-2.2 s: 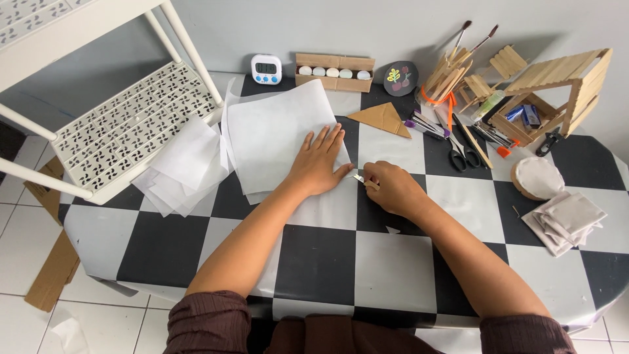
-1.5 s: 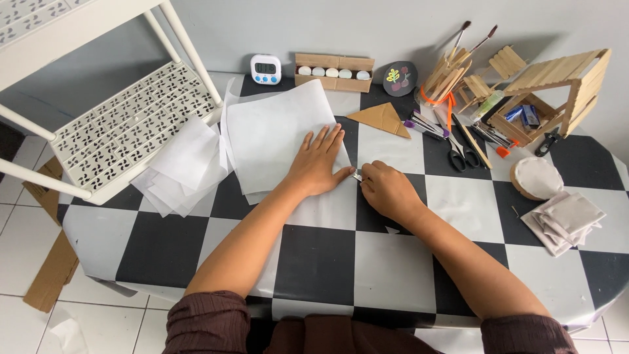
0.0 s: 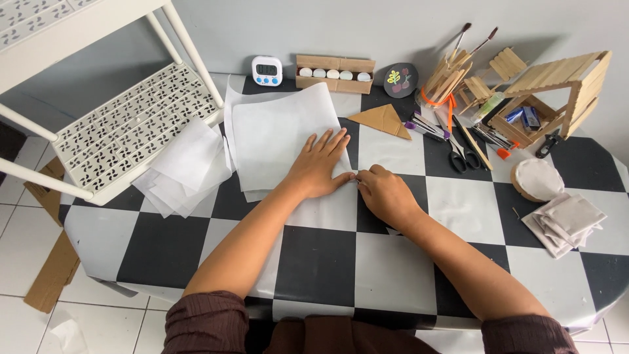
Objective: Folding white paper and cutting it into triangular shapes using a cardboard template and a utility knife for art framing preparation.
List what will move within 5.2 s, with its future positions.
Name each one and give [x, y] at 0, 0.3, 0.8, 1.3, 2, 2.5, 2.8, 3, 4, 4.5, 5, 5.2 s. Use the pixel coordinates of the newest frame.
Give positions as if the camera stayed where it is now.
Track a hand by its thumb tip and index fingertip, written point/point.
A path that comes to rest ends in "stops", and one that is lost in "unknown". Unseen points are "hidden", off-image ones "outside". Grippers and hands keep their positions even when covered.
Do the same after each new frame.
yellow utility knife: [359, 180] [360, 186] [358, 186] [356, 182] [359, 172] [354, 164] [355, 165] [356, 167] [352, 159] [346, 142] [345, 132] [343, 127]
right hand: [364, 186]/[362, 182] [365, 193]/[362, 189] [365, 190]/[362, 188] [363, 185]/[362, 186] [360, 175]/[358, 173] [361, 165]/[355, 161] [366, 171]/[357, 164] [366, 175]/[359, 165] [361, 161]/[353, 151] [356, 148]/[348, 138] [352, 138]/[344, 129] [351, 134]/[343, 125]

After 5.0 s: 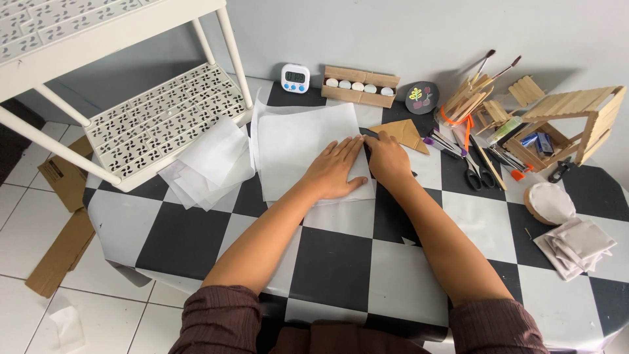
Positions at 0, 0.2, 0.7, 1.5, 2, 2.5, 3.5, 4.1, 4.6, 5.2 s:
small white paper sheet: [310, 152] [310, 152] [309, 153] [312, 166] [313, 166] [313, 166] [337, 179] [334, 173] [342, 166] [354, 167]
large white paper sheet: hidden hidden hidden hidden hidden hidden hidden hidden [306, 110] [304, 136]
yellow utility knife: [369, 142] [367, 137] [364, 131] [382, 152] [378, 132] [393, 151] [465, 179] stops
left hand: [369, 180]/[363, 141] [369, 179]/[361, 141] [368, 179]/[362, 141] [367, 174]/[370, 152] [368, 174]/[371, 151] [367, 175]/[370, 152] [302, 142]/[287, 115] [300, 142]/[290, 120] [308, 130]/[303, 127] [309, 125]/[304, 128]
right hand: [373, 149]/[366, 140] [372, 145]/[365, 136] [370, 134]/[363, 126] [391, 162]/[383, 152] [388, 146]/[380, 137] [406, 165]/[396, 157] [390, 182]/[380, 177] [393, 176]/[387, 166] [396, 168]/[401, 155] [409, 165]/[419, 154]

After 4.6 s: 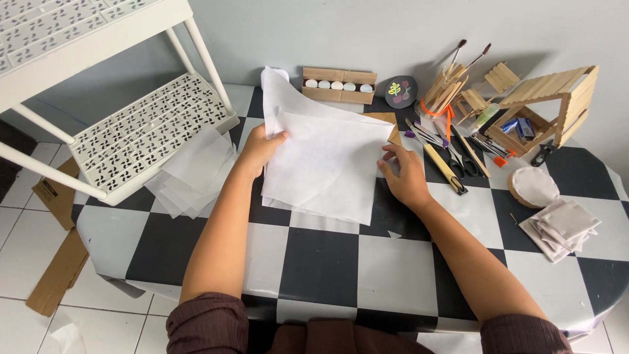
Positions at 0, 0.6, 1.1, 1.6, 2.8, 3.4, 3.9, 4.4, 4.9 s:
small white paper sheet: [326, 165] [340, 165] [357, 165] [354, 174] [351, 175] [345, 171] [344, 170] [340, 170] [337, 170]
large white paper sheet: [285, 113] [285, 138] [281, 141] [206, 164] [198, 161] stops
left hand: [290, 132]/[286, 130] [290, 127]/[286, 131] [237, 121]/[246, 107] [163, 123]/[168, 113] [288, 154]/[293, 141] [333, 180]/[332, 160] [321, 179]/[321, 164] [314, 180]/[313, 162] [308, 177]/[309, 161]
right hand: [380, 163]/[384, 150] [393, 160]/[402, 148] [409, 160]/[408, 145] [407, 158]/[405, 145] [399, 159]/[403, 140] [373, 181]/[364, 165] [351, 193]/[347, 181] [337, 215]/[330, 184] [333, 217]/[326, 184]

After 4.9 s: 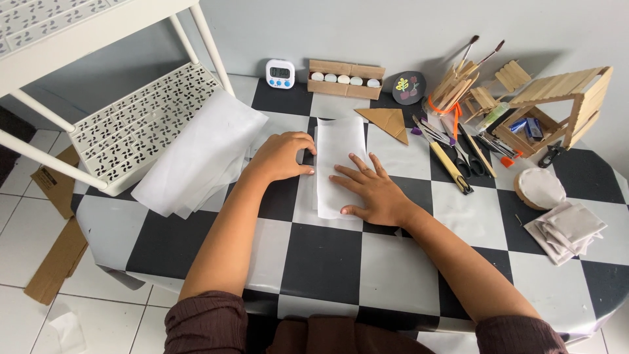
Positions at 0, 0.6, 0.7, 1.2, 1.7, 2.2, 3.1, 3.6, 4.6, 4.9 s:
small white paper sheet: [341, 165] [342, 167] [351, 169] stops
triangular cardboard template: [388, 121] [388, 121] [388, 121] [385, 141] [365, 138] [340, 164] [333, 163] stops
left hand: [312, 171]/[313, 156] [335, 177]/[331, 145] [333, 173]/[329, 146] [323, 168]/[323, 157] [329, 172]/[327, 146] [322, 180]/[324, 139] [317, 183]/[321, 138] [305, 163]/[315, 140] stops
right hand: [336, 213]/[330, 179] [345, 195]/[340, 167] [372, 162]/[371, 142] [394, 161]/[398, 150] [375, 162]/[379, 151] [350, 193]/[348, 178] [333, 204]/[333, 176] [339, 197]/[332, 177] [344, 189]/[336, 171] [344, 188]/[336, 170]

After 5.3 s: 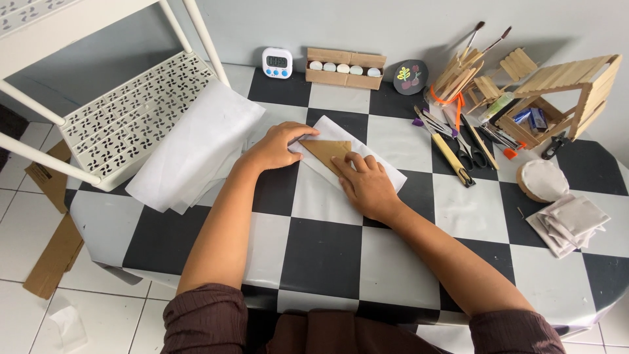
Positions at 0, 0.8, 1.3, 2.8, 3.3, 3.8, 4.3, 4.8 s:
small white paper sheet: [353, 162] [353, 163] [351, 165] [340, 160] [337, 156] [325, 147] [320, 147] [317, 141]
yellow utility knife: [452, 159] [452, 159] [452, 159] [452, 159] [452, 159] [441, 144] [405, 181] [394, 183]
triangular cardboard template: [331, 154] [332, 154] [334, 156] [339, 150] [356, 138] [394, 116] stops
left hand: [299, 157]/[315, 133] [296, 155]/[315, 146] [310, 158]/[317, 145] [300, 146]/[313, 129] [300, 143]/[310, 133] [316, 143]/[313, 123] [309, 141]/[322, 125] [333, 147]/[325, 129]
right hand: [343, 180]/[335, 161] [342, 178]/[336, 163] [351, 181]/[344, 165] [364, 172]/[367, 154] [375, 156]/[372, 152] [438, 151]/[437, 135] [415, 187]/[396, 173] [402, 191]/[382, 173]

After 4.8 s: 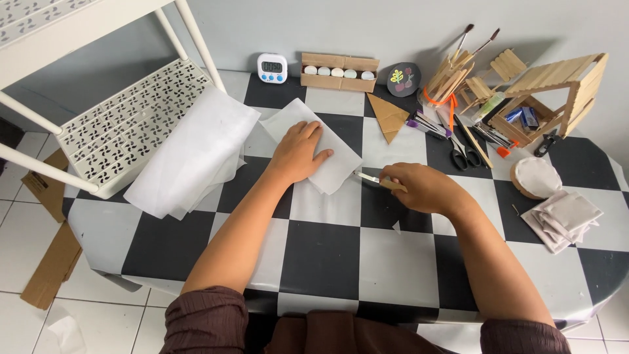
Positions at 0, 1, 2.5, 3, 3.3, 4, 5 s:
yellow utility knife: [389, 184] [371, 179] [368, 175] [372, 177] [366, 174] [365, 172] [362, 180]
left hand: [329, 150]/[321, 132] [354, 160]/[331, 142] [358, 168]/[326, 128] [358, 168]/[326, 128] unknown
right hand: [398, 192]/[377, 174] [378, 188]/[374, 179] [376, 181]/[368, 170] [382, 183]/[373, 174] [372, 180]/[368, 176] [371, 176]/[366, 172] [369, 183]/[361, 178]

